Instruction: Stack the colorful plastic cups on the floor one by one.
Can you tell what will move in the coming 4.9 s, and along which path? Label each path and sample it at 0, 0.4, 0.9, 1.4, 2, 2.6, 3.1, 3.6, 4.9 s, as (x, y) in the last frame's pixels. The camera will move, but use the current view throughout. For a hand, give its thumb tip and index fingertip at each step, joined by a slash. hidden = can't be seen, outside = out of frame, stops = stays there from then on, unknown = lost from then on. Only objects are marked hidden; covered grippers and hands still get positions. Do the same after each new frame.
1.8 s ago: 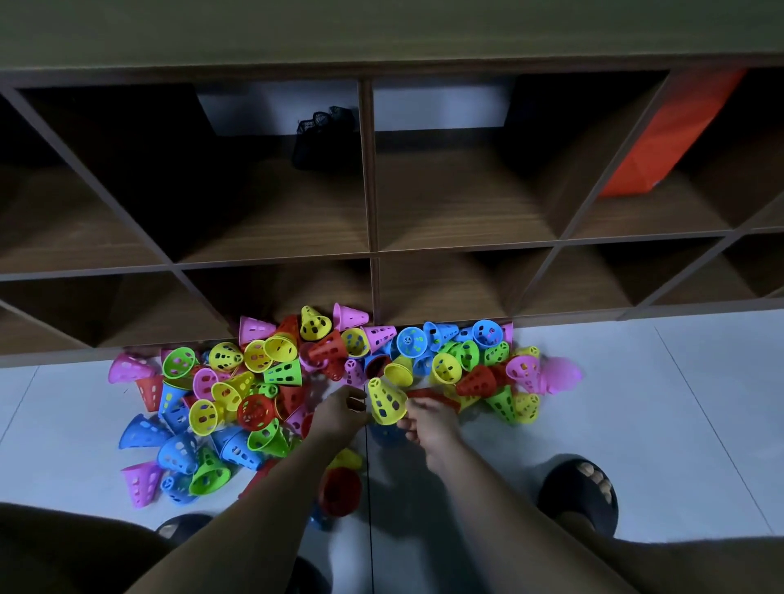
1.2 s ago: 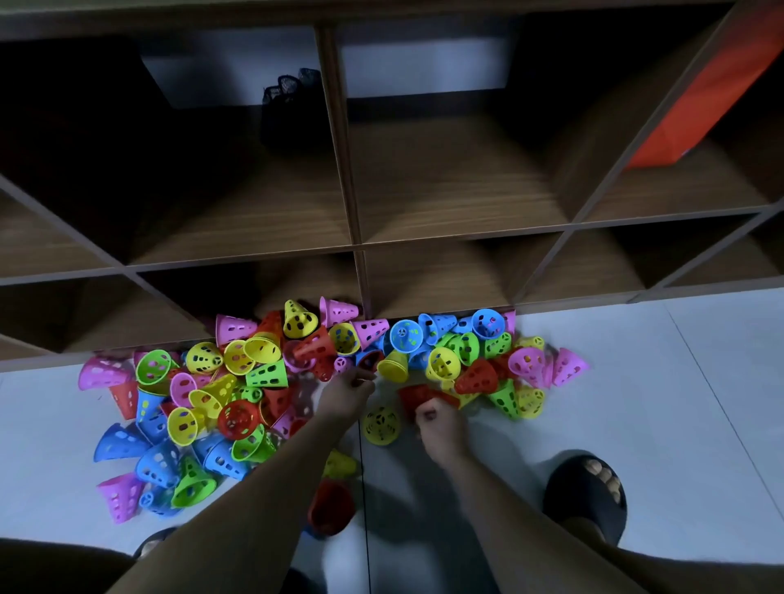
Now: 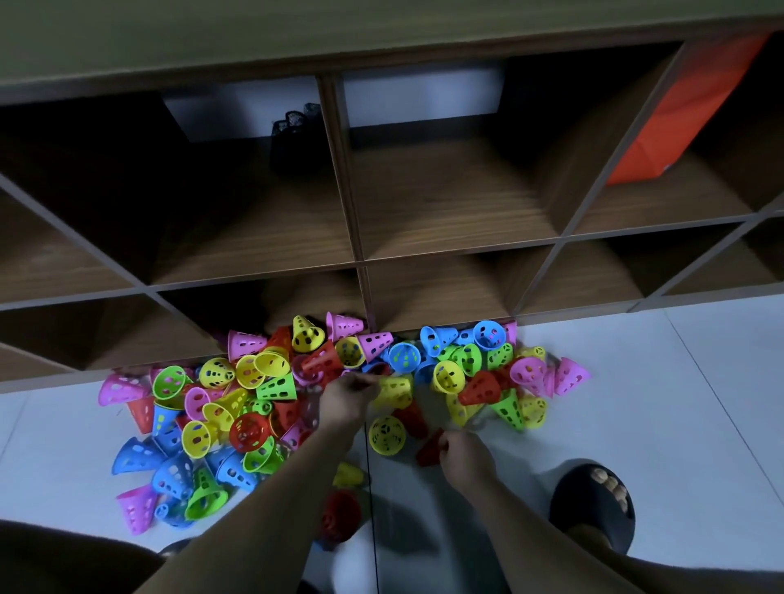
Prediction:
yellow plastic cup: (394, 392) (391, 406) (385, 425) hidden hidden hidden hidden hidden hidden
red plastic cup: (431, 449) (437, 418) (411, 397) (388, 431) (388, 437) (388, 437) (388, 437) hidden hidden
yellow plastic cup: hidden (389, 388) (389, 388) (389, 388) (394, 377) (392, 384) (395, 414) (384, 435) hidden
red plastic cup: (412, 419) (412, 419) (412, 419) (412, 419) (427, 408) (423, 422) (429, 405) (413, 392) (385, 437)
left hand: (374, 391)/(375, 387) (366, 399)/(370, 396) (359, 419)/(371, 414) (365, 416)/(370, 418) (394, 390)/(396, 379) (377, 386)/(380, 382) (369, 410)/(369, 399) (355, 429)/(367, 414) (415, 357)/(418, 344)
right hand: (443, 450)/(438, 453) (453, 425)/(457, 416) (430, 417)/(424, 404) (413, 429)/(407, 427) (434, 426)/(427, 412) (432, 431)/(421, 420) (439, 404)/(440, 392) (427, 412)/(420, 405) (488, 398)/(482, 397)

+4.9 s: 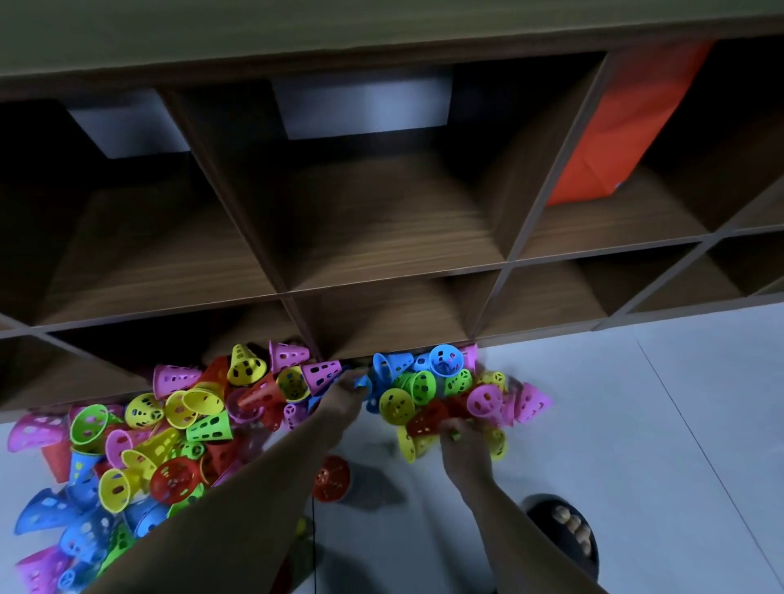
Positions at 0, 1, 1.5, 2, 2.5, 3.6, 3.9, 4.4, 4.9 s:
green and blue nested cups: (363, 385) (327, 429) (320, 471) (323, 498) hidden hidden hidden hidden hidden
red plastic cup: (428, 419) (401, 415) (356, 456) (329, 479) stops
yellow plastic cup: (397, 405) (397, 405) (397, 405) (397, 405) (397, 405) (394, 418) (368, 412) (307, 446) (312, 451)
yellow plastic cup: (414, 443) (414, 443) (414, 443) (414, 443) (459, 485) (439, 471) (411, 442) (377, 432) (391, 434)
left hand: (363, 389)/(367, 373) (298, 437)/(305, 424) (301, 470)/(310, 458) (289, 450)/(299, 449) (351, 443)/(354, 435) (384, 426)/(383, 428) (356, 445)/(358, 425) (291, 427)/(293, 440) (286, 441)/(284, 461)
right hand: (441, 432)/(435, 432) (419, 430)/(420, 424) (378, 473)/(370, 463) (358, 482)/(352, 481) (452, 488)/(459, 485) (455, 476)/(449, 474) (429, 454)/(436, 450) (399, 448)/(395, 442) (386, 461)/(380, 456)

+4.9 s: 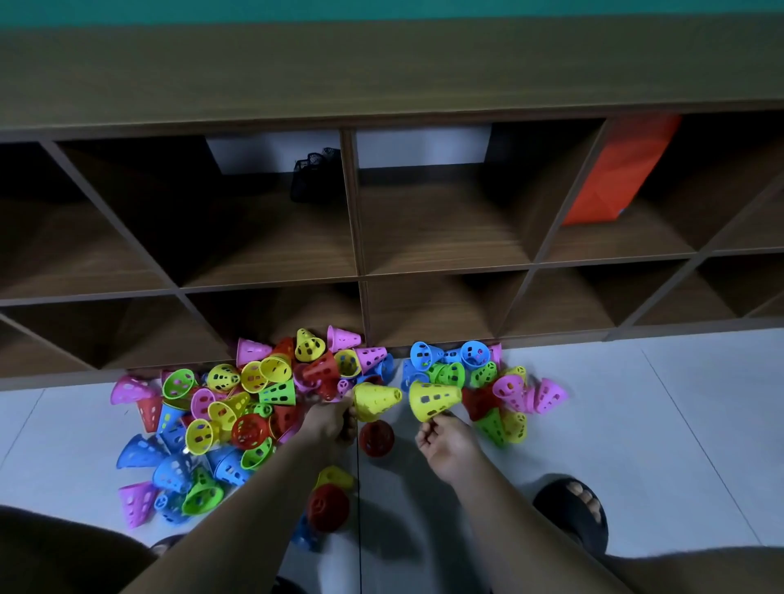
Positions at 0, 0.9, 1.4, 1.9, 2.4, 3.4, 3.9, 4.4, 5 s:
yellow plastic cup: (434, 399) (378, 438) (378, 438) (378, 438) (378, 438) hidden hidden hidden hidden
blue plastic cup: (425, 355) (425, 355) (425, 355) (422, 353) (424, 367) (365, 433) hidden hidden hidden
pink plastic cup: (510, 391) (510, 391) (510, 391) (510, 389) (472, 386) (381, 430) (374, 443) stops
blue plastic cup: (413, 375) (413, 375) (413, 375) (413, 375) (413, 375) (413, 375) (413, 375) (408, 362) (397, 359)
green plastic cup: (491, 427) (491, 427) (491, 427) (491, 427) (491, 427) (491, 427) (489, 426) (486, 425) (441, 402)
left hand: (352, 394)/(352, 408) (362, 410)/(362, 419) (403, 379)/(406, 385) (431, 371)/(430, 358) (410, 359)/(412, 357) (353, 424)/(362, 418) (379, 391)/(384, 389) (403, 375)/(403, 369) (381, 365)/(375, 367)
right hand: (431, 418)/(426, 412) (411, 436)/(409, 433) (488, 393)/(478, 390) (512, 411)/(505, 402) (496, 379)/(497, 368) (409, 418)/(400, 420) (480, 427)/(471, 423) (495, 444)/(482, 431) (456, 388)/(453, 391)

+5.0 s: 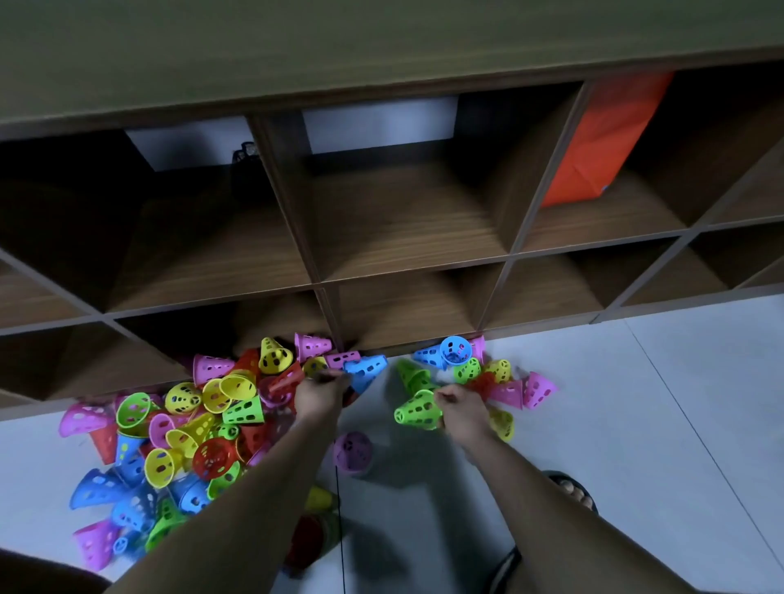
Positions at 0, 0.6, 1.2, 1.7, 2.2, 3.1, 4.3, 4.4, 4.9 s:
blue plastic cup: (365, 371) (348, 442) (349, 467) hidden hidden hidden hidden hidden hidden
green plastic cup: (419, 410) (370, 403) (354, 444) (354, 453) (354, 453) (354, 453) hidden hidden hidden
green plastic cup: (419, 382) (419, 382) (419, 382) (419, 382) (425, 391) (383, 399) hidden hidden hidden
yellow plastic cup: (501, 424) (501, 424) (501, 424) (501, 424) (490, 427) (431, 401) (352, 452) stops
left hand: (350, 377)/(344, 379) (323, 429)/(330, 432) (325, 451)/(331, 451) (364, 399)/(368, 403) (427, 390)/(428, 377) (358, 400)/(368, 387) (350, 387)/(356, 388) (367, 383)/(374, 385) (427, 403)/(433, 396)
right hand: (434, 395)/(431, 399) (394, 413)/(387, 406) (374, 432)/(368, 434) (445, 424)/(440, 423) (502, 435)/(495, 417) (451, 394)/(452, 390) (438, 411)/(439, 409) (483, 389)/(478, 386) (539, 379)/(538, 367)

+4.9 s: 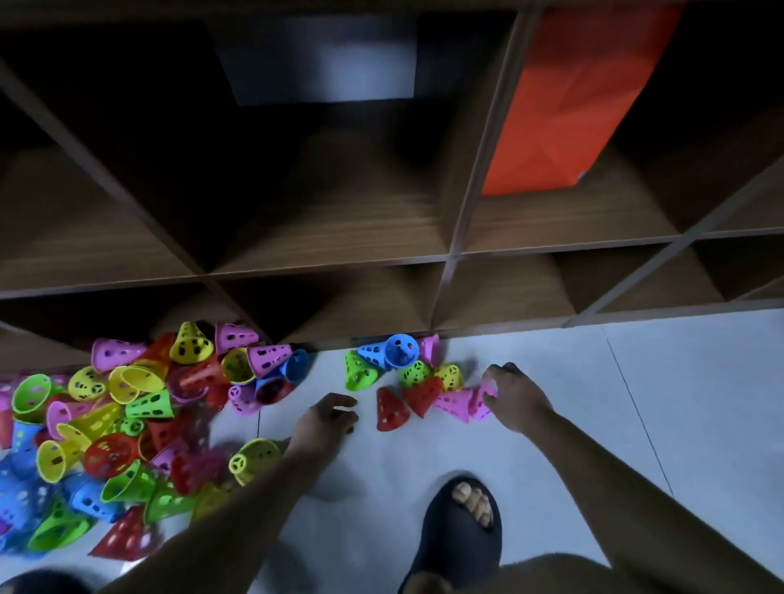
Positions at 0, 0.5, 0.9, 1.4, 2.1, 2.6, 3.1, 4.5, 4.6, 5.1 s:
red plastic cup: (391, 409) (392, 405) (380, 443) (247, 443) hidden hidden hidden hidden hidden hidden
pink plastic cup: (484, 399) (487, 405) (404, 408) (301, 433) (251, 461) (251, 461) (251, 461) hidden hidden hidden
pink plastic cup: (454, 403) (454, 403) (454, 403) (454, 403) (454, 403) (416, 436) (390, 460) (248, 454) stops
green plastic cup: (359, 371) (359, 371) (359, 371) (359, 371) (359, 371) (356, 372) (353, 371) (314, 404) stops
red plastic cup: (423, 396) (423, 396) (423, 396) (423, 396) (423, 396) (423, 396) (423, 396) (403, 403) (407, 405) (407, 410)
left hand: (350, 416)/(357, 408) (391, 430)/(388, 406) (368, 439)/(371, 439) (219, 435)/(230, 423) (210, 417)/(220, 411) (347, 387)/(349, 374) (346, 376)/(344, 374) (316, 401)/(321, 394) (320, 393)/(324, 386) (381, 367)/(384, 355)
right hand: (485, 395)/(487, 380) (506, 409)/(514, 400) (424, 411)/(424, 406) (322, 438)/(309, 427) (289, 441)/(287, 442) (418, 449)/(416, 436) (410, 458)/(406, 463) (398, 406)/(396, 396) (405, 407)/(410, 395) (407, 415)/(412, 400)

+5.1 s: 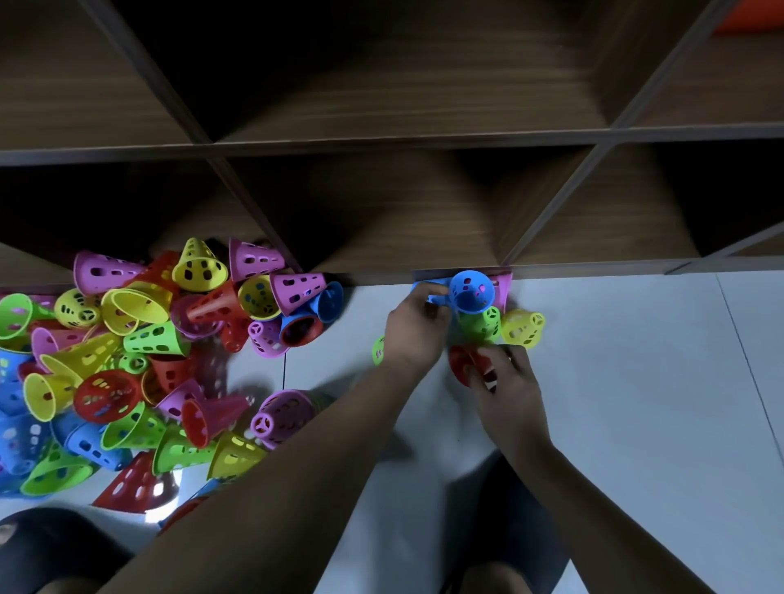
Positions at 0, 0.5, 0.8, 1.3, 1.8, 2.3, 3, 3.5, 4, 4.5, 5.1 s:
blue plastic cup: (470, 293) (450, 297) (429, 303) (389, 336) (389, 364) hidden hidden hidden hidden hidden hidden
red plastic cup: (469, 364) (453, 376) (450, 378) (472, 342) (397, 332) (401, 360) (401, 360) (401, 360) (401, 360) hidden hidden
blue plastic cup: (435, 291) (435, 291) (435, 291) (435, 291) (435, 291) (435, 291) (430, 296) (426, 301) (376, 317) (387, 360) hidden
green plastic cup: (479, 325) (479, 325) (479, 325) (479, 325) (479, 325) (471, 331) (470, 351) (466, 357) (457, 330) (417, 336) (404, 363)
left hand: (443, 309)/(448, 294) (440, 325)/(446, 313) (424, 331)/(416, 331) (366, 346)/(378, 359) (371, 366)/(381, 372) (380, 328)/(378, 321) (427, 304)/(431, 287) (415, 305)/(410, 294) (392, 355)/(384, 346) (381, 398)/(387, 380) (390, 426)/(406, 386)
right hand: (470, 371)/(477, 353) (460, 388)/(464, 378) (440, 385)/(469, 383) (488, 343)/(489, 337) (404, 341)/(413, 316) (465, 352)/(457, 325) (478, 357)/(477, 335) (470, 360)/(473, 340) (475, 327)/(482, 305) (433, 333)/(438, 312) (419, 366)/(413, 347)

